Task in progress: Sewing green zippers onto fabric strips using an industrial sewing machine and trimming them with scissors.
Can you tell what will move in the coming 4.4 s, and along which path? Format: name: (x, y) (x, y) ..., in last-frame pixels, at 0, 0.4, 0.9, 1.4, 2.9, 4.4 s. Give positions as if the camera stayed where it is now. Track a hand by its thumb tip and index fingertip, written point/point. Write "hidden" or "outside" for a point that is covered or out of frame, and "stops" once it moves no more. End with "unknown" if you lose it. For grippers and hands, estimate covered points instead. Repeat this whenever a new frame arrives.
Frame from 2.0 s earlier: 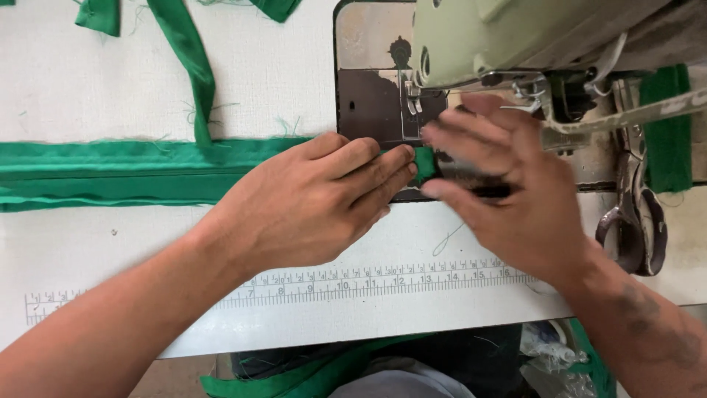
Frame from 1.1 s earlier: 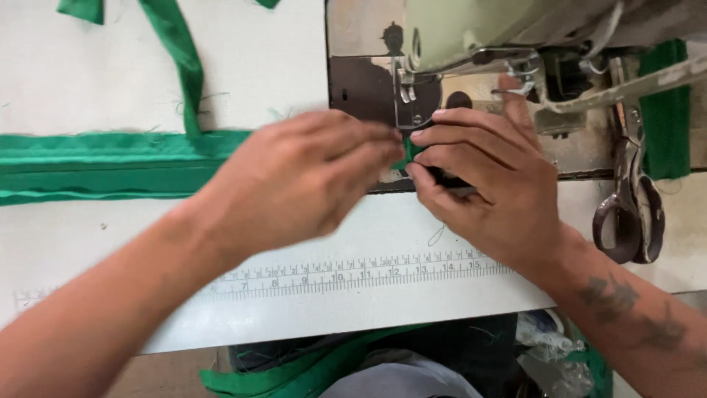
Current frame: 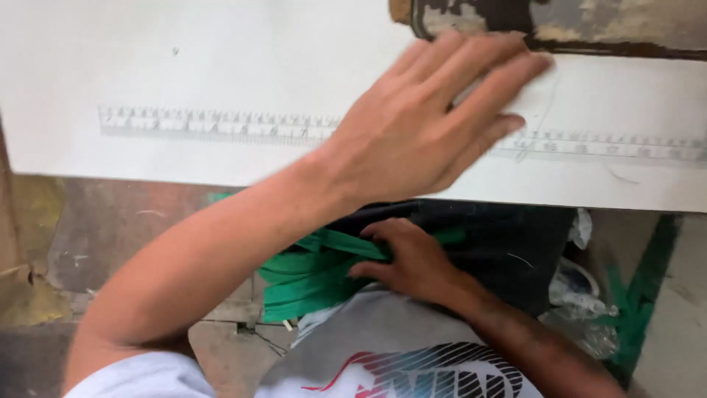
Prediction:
green zipper with fabric tab: (315, 265) (355, 267) (409, 286) (410, 240) (436, 217) (429, 220)
left hand: (523, 122)/(543, 68) (360, 249)/(357, 229) (477, 136)/(448, 107) (494, 148)/(514, 55) (493, 65)/(502, 41) (511, 16)/(496, 31)
right hand: (359, 276)/(373, 232) (410, 241)/(396, 233) (520, 129)/(506, 63) (505, 132)/(508, 70) (523, 88)/outside (526, 51)/(529, 39)

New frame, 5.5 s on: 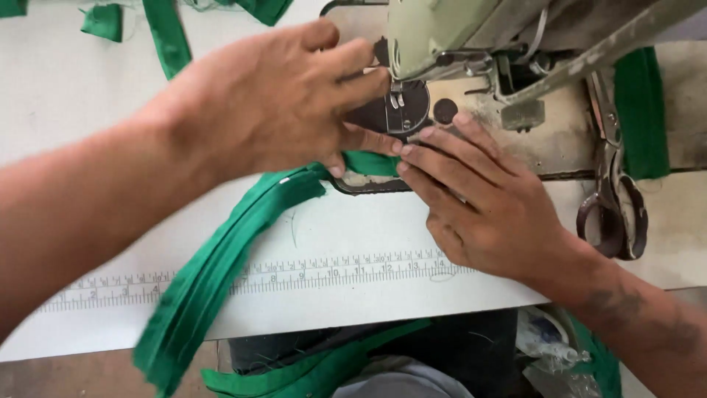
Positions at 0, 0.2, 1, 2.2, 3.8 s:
green zipper with fabric tab: (221, 254) (396, 151) (182, 92) (186, 88) (181, 94)
left hand: (313, 150)/(397, 146) (335, 174)/(376, 142) (362, 167)/(379, 141) (363, 174)/(383, 141) (391, 184)/(381, 105)
right hand: (430, 193)/(400, 165) (417, 192)/(397, 156) (412, 164)/(404, 139) (427, 143)/(419, 117) (431, 119)/(425, 87)

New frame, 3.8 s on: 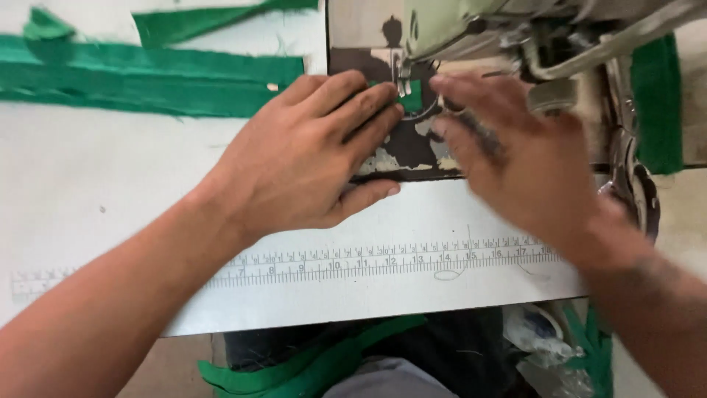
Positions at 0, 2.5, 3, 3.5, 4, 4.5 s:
green zipper with fabric tab: (177, 83) (108, 64) (72, 77) (86, 190) (112, 191) (136, 194)
large metal scissors: (624, 155) (624, 155) (624, 155) (628, 166) (571, 286) (545, 274)
left hand: (403, 187)/(395, 102) (366, 43)/(400, 46) (344, 20)/(350, 36) (312, 272)/(310, 265) (306, 314)/(299, 318) (301, 321)/(295, 315)

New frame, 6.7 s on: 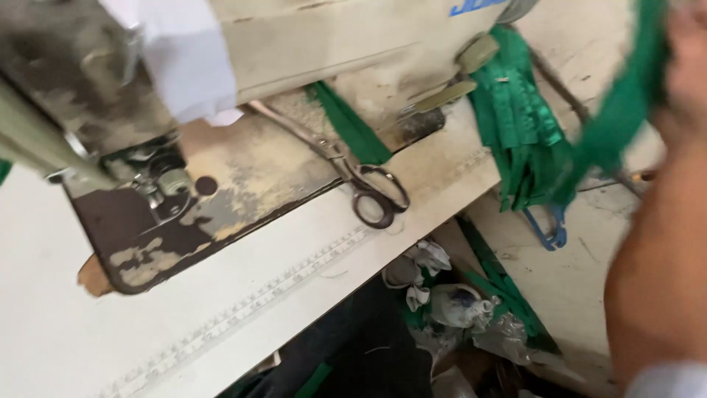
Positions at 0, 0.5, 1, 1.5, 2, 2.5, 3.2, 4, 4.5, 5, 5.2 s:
green zipper with fabric tab: (619, 111) (511, 124) (530, 130) hidden hidden hidden hidden hidden hidden hidden hidden
narrow green fabric strip: outside outside outside outside outside outside (148, 357) (74, 353) (85, 344) (168, 290) (173, 286)
right hand: (669, 116)/(640, 123) (481, 90)/(519, 44) (496, 92)/(509, 34) outside (235, 269)/(151, 298) (179, 230)/(156, 224) outside/(150, 317) (179, 228)/(179, 227) (227, 221)/(224, 208) (234, 285)/(216, 266) (229, 295)/(211, 278)

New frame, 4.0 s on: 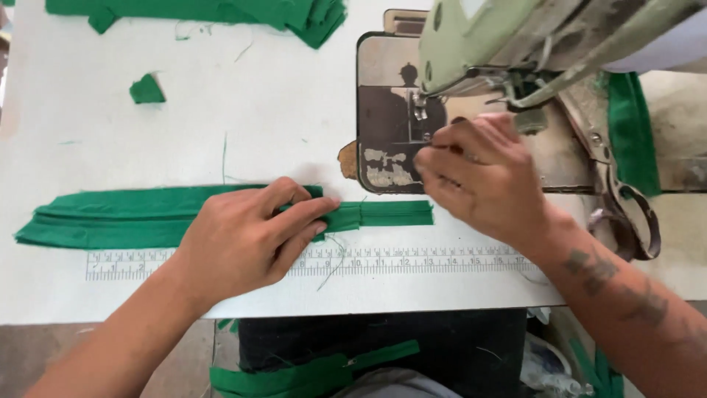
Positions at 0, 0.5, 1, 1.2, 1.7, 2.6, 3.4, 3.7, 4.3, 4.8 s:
green zipper with silver pull: (193, 212) (189, 205) (230, 208) (236, 208) (230, 209) (235, 199) (232, 205) (232, 204) (221, 170) (221, 167)
narrow green fabric strip: (334, 218) (340, 216) (417, 210) (417, 206) (417, 203) (335, 197) (337, 190) (336, 188) (325, 108) (323, 100)
left hand: (320, 222)/(333, 202) (325, 217)/(337, 198) (395, 211)/(401, 196) (393, 208)/(405, 191) (386, 212)/(406, 202) (398, 246)/(407, 206) (399, 272)/(408, 207) (402, 269)/(410, 203) (400, 193)/(410, 127) (402, 189)/(410, 123)
right hand: (426, 154)/(428, 154) (476, 172)/(481, 158) (449, 234)/(451, 209) (442, 241)/(442, 218) (414, 275)/(420, 215) (424, 268)/(422, 210) (429, 261)/(433, 218) (428, 260)/(434, 212) (440, 192)/(440, 138) (439, 185)/(440, 132)

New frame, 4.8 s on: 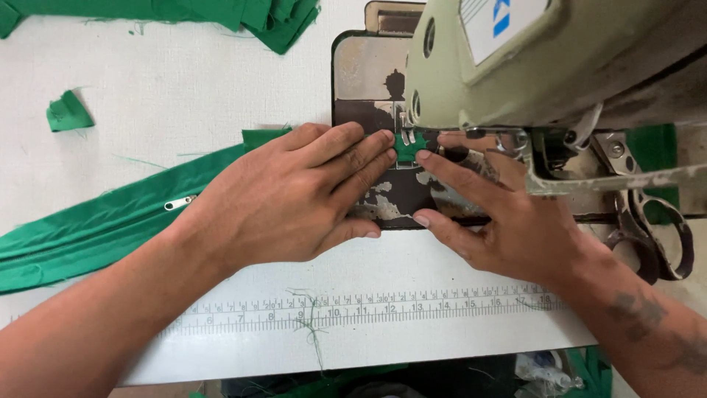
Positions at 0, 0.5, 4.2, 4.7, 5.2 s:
green zipper with silver pull: (160, 208) (159, 210) (89, 361) (107, 375) (115, 349)
large metal scissors: (627, 182) (627, 182) (619, 196) (631, 282) (474, 349)
narrow green fabric strip: (274, 136) (275, 135) (254, 259) (269, 280) (278, 264)
left hand: (379, 234)/(390, 152) (381, 238)/(393, 152) (274, 295)/(293, 265) (287, 304)/(304, 280) (291, 286)/(300, 267)
right hand: (425, 221)/(425, 162) (424, 214)/(425, 161) (614, 277)/(640, 215) (631, 339)/(646, 268) (550, 366)/(494, 368)

